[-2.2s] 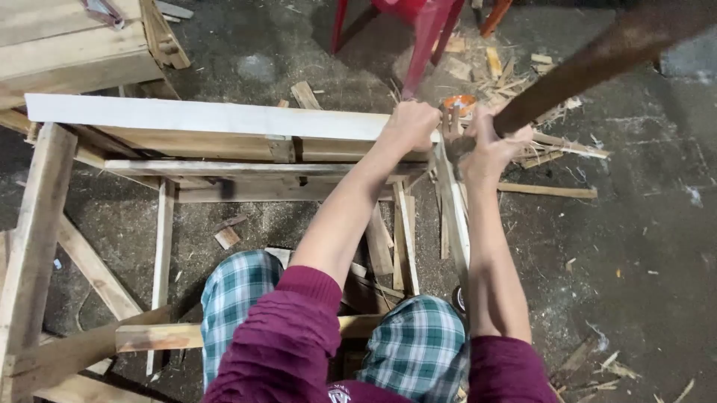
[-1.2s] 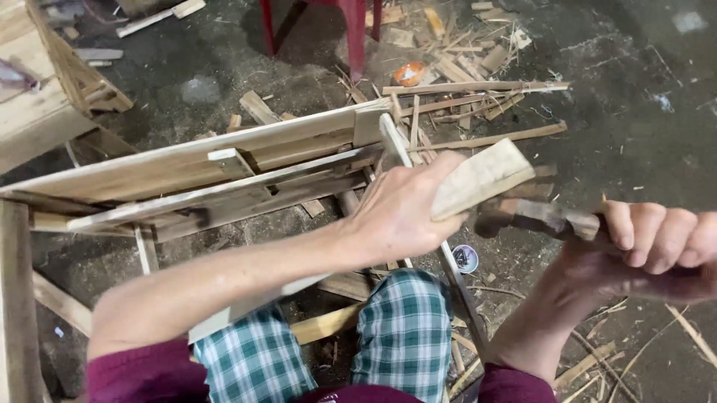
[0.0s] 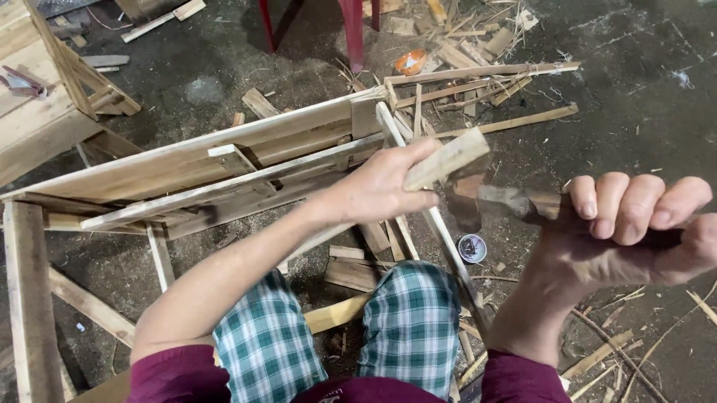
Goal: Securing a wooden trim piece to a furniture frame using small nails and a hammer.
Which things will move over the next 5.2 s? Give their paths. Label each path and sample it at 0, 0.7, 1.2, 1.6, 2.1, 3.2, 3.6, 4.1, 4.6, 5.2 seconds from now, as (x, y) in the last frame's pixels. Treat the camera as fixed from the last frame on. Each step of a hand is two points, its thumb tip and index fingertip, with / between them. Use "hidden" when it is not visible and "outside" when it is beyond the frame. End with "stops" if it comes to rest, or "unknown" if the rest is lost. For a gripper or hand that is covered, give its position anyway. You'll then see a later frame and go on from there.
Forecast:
white wooden trim strip: (330, 229) (313, 245) (275, 263) (256, 277) (253, 279) (259, 266) (270, 259) (279, 253) stops
claw hammer with wooden handle: (577, 209) (564, 235) (537, 222) (503, 173) (422, 141) (523, 202) (572, 243) (561, 245) (625, 264) (524, 296)
small metal nail: hidden hidden hidden hidden hidden hidden hidden hidden (388, 193) (349, 211)
left hand: (435, 204)/(444, 174) (422, 212)/(426, 205) (431, 240)/(407, 228) (412, 230)/(406, 196) (382, 224)/(400, 206) (380, 221)/(392, 208) (423, 233)/(401, 198) (448, 224)/(458, 233) (385, 195)/(390, 194) (344, 214)/(351, 210)
right hand: (706, 230)/(655, 227) (558, 230)/(583, 242) (542, 203)/(549, 225) (484, 164)/(498, 175) (407, 132)/(421, 146) (581, 196)/(574, 213) (648, 239)/(644, 248) (622, 232)/(615, 244) (676, 226)/(673, 237) (500, 308)/(527, 319)

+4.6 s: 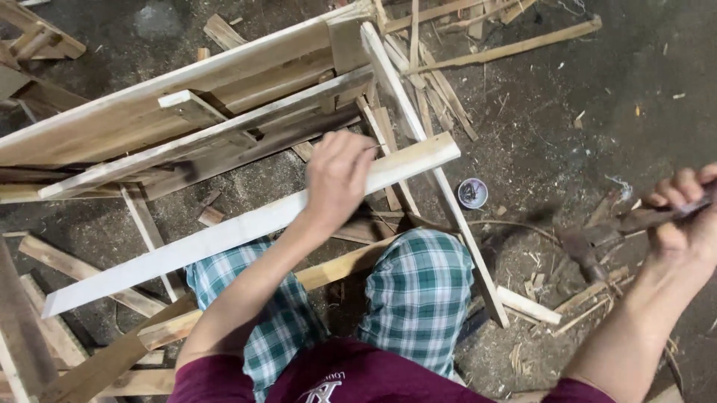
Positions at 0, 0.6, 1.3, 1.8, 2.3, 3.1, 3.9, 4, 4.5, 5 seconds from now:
white wooden trim strip: (255, 224) (255, 224) (255, 224) (265, 191) (271, 188) (215, 213) (218, 162) (242, 139) (168, 206) (174, 152)
claw hammer with wooden handle: (648, 216) (524, 240) (476, 266) stops
small metal nail: (375, 147) (330, 170) (409, 189) (504, 203) (529, 229) (498, 171) hidden hidden hidden hidden
left hand: (371, 149)/(377, 148) (324, 174)/(332, 170) (399, 189)/(400, 187) (358, 184)/(342, 138) (312, 201)/(331, 170) (301, 188)/(313, 155) (222, 190)/(192, 140) (249, 168)/(214, 119) (355, 163)/(356, 160) (282, 119)/(298, 94)
right hand: (714, 169)/(708, 182) (498, 251)/(524, 261) (415, 191)/(414, 179) (527, 176)/(520, 189) (560, 219)/(551, 228) (511, 147)/(512, 143) (458, 139)/(455, 140) (450, 142)/(448, 142) (516, 133)/(521, 118) (442, 86)/(442, 91)

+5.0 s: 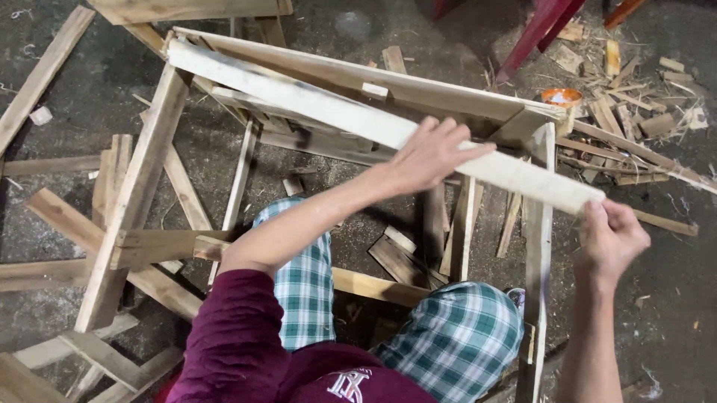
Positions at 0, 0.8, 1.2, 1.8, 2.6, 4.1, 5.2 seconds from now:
white wooden trim strip: (383, 128) (360, 90) (355, 106) (345, 85) (365, 82) (373, 84) (427, 95)
left hand: (456, 152)/(494, 143) (450, 96)/(460, 98) (435, 119)/(455, 107) (456, 126)/(477, 102) (471, 125)/(486, 87) (540, 137)/(558, 113) (562, 131)/(530, 120)
right hand: (595, 203)/(592, 206) (561, 137)/(573, 135) (546, 159)/(559, 145) (543, 153)/(567, 131) (550, 134)/(574, 119) (594, 203)/(593, 206) (524, 310)/(529, 311)

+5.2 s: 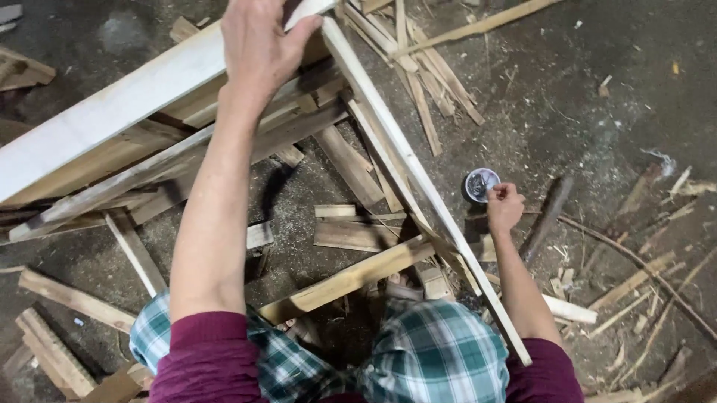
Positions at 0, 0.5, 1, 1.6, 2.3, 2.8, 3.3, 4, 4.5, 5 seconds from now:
white wooden trim strip: (140, 95) (130, 99) (120, 104) (120, 102) (94, 113) (92, 112) (96, 117) (96, 119) (80, 115) (91, 121)
small cup of nails: (482, 185) (482, 185) (479, 184) (420, 104) (337, 87) (282, 65) (289, 65) (292, 60) (301, 57) (473, 134)
left hand: (322, 9)/(285, 22) (324, 11)/outside (315, 19)/outside (297, 3)/outside (300, 21)/(299, 24) (288, 13)/outside (283, 1)/outside (279, 2)/outside (274, 5)/outside (313, 28)/outside
right hand: (491, 190)/(495, 188) (492, 194)/(503, 190) (491, 195)/(496, 188) (456, 113)/(447, 87) (385, 88)/(368, 62) (338, 58)/(323, 25) (295, 24)/(306, 31) (356, 5)/outside (353, 52)/(357, 68) (493, 144)/(491, 156)

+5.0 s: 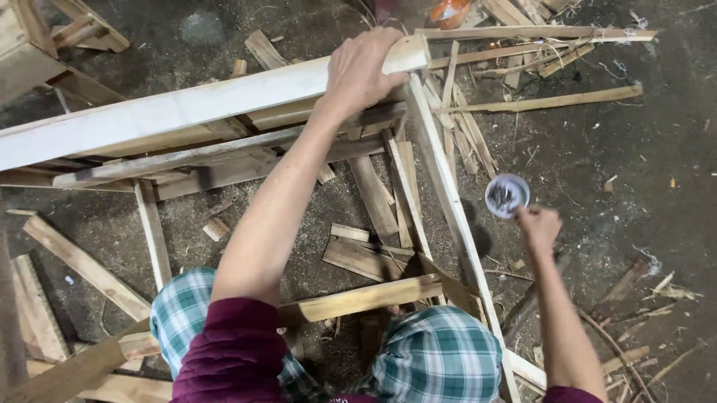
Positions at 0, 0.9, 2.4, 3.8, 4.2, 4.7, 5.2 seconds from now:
white wooden trim strip: (202, 103) (194, 105) (191, 107) (224, 101) (250, 101) (226, 96) (227, 101)
claw hammer with wooden handle: (521, 311) (521, 311) (521, 311) (521, 311) (530, 316) (528, 313) (598, 365)
small cup of nails: (506, 196) (488, 227) stops
left hand: (409, 77)/(404, 40) (415, 74)/(403, 38) (401, 48)/(410, 44) (416, 35)/(420, 36) (422, 37)/(411, 41) (425, 30)/(425, 33) (420, 34)/(419, 41)
right hand: (518, 208)/(515, 219) (532, 206)/(539, 202) (421, 29)/(410, 37) (575, 168)/(577, 154) (521, 305)/(542, 307) (535, 335)/(512, 310) (582, 368)/(596, 369)

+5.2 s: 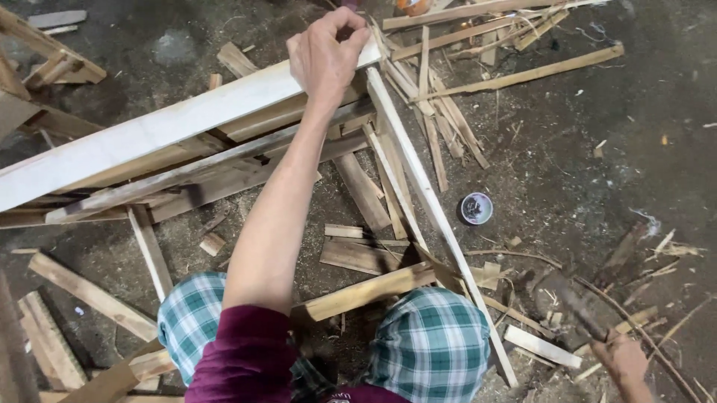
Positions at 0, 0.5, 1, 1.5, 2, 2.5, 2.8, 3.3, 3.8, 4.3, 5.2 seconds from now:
white wooden trim strip: (179, 123) (172, 129) (156, 132) (159, 132) (161, 133) (165, 132) (165, 130) (162, 130) (162, 132) (165, 131) (168, 130)
claw hammer with wooden handle: (599, 332) (558, 216) (452, 148) (348, 71) (347, 84) (351, 61) (353, 59) (339, 68) (347, 59) (356, 60) (351, 55)
left hand: (363, 30)/(363, 36) (356, 33)/(361, 39) (357, 31)/(360, 41) (355, 29)/(361, 38) (355, 29)/(361, 42) (363, 30)/(361, 36) (359, 27)/(363, 42) (357, 29)/(359, 47) (360, 28)/(359, 52) (355, 31)/(359, 49) (374, 71)/(361, 39)
right hand: (585, 338)/(600, 337) (545, 215)/(538, 217) (442, 110)/(465, 114) (393, 47)/outside (392, 47)/outside (396, 55)/outside (404, 59)/outside (385, 47)/outside (397, 49)/outside (399, 52)/outside (401, 49)/outside

